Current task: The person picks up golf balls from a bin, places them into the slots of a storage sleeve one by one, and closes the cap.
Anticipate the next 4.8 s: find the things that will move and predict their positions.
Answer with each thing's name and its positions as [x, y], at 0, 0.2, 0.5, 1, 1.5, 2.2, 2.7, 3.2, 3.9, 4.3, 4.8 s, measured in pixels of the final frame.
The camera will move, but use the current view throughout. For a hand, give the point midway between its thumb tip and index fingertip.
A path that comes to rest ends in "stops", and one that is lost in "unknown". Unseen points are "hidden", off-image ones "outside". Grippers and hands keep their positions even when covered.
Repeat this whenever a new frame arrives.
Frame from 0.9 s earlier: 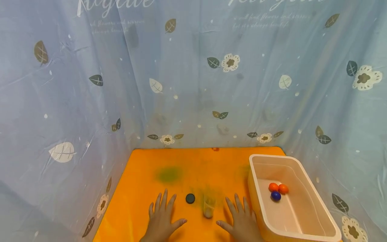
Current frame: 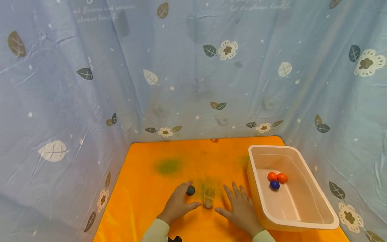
orange golf ball: [273, 177] [273, 177] [273, 177] [273, 177] [273, 177] [268, 167] [265, 161] [247, 153] [209, 188] hidden hidden
clear plastic storage sleeve: [209, 198] [209, 198] [210, 195] [209, 196] [204, 200] [200, 198] stops
left hand: [198, 192] [206, 192] [218, 194] [219, 203] [215, 209] [211, 206] [211, 203] stops
right hand: [221, 197] [220, 199] [219, 191] [257, 154] [266, 165] unknown

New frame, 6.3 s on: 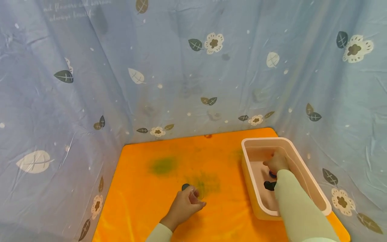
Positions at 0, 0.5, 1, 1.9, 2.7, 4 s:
orange golf ball: hidden hidden hidden [265, 141] [225, 150] [191, 200]

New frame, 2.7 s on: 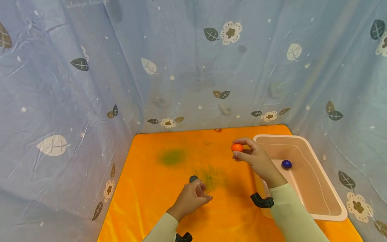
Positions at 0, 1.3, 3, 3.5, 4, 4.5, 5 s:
orange golf ball: [238, 148] [199, 194] stops
blue golf ball: [287, 165] [287, 165] hidden hidden hidden [284, 142] [273, 135]
right hand: [235, 148] [211, 174] [281, 156] unknown

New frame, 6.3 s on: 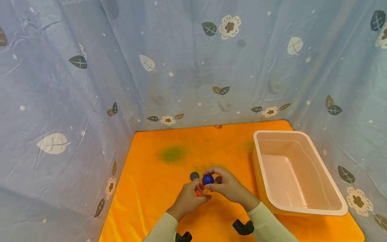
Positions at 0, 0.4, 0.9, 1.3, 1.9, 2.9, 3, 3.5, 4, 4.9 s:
blue golf ball: [208, 180] [200, 189] [197, 189] [181, 190] [177, 193] [181, 192] [182, 191] [185, 189] [185, 191] [188, 191]
clear plastic storage sleeve: [200, 190] [200, 190] [197, 190] [181, 191] [178, 194] [182, 192] [183, 190] [186, 189] [186, 191] [190, 191]
round black cap: [194, 176] [194, 176] [194, 176] [194, 176] [193, 176] [198, 175] [198, 176] [188, 183] [188, 186] [192, 188]
left hand: [210, 195] [210, 194] [206, 193] [191, 193] [186, 196] [190, 194] [191, 193] [194, 193] [195, 191] [199, 193]
right hand: [206, 182] [204, 184] [207, 181] [206, 180] [193, 174] [195, 176] [195, 178] [188, 184] [186, 188] [190, 193]

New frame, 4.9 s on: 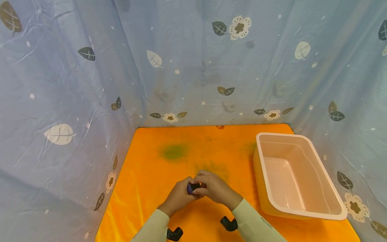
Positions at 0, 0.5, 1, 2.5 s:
blue golf ball: [190, 190] [192, 189] [195, 180] hidden
clear plastic storage sleeve: [192, 190] [193, 189] [197, 179] [209, 180]
round black cap: [195, 186] [196, 187] [198, 175] [209, 172]
left hand: [202, 192] [202, 192] [207, 180] [208, 173]
right hand: [193, 191] [194, 192] [199, 178] [212, 171]

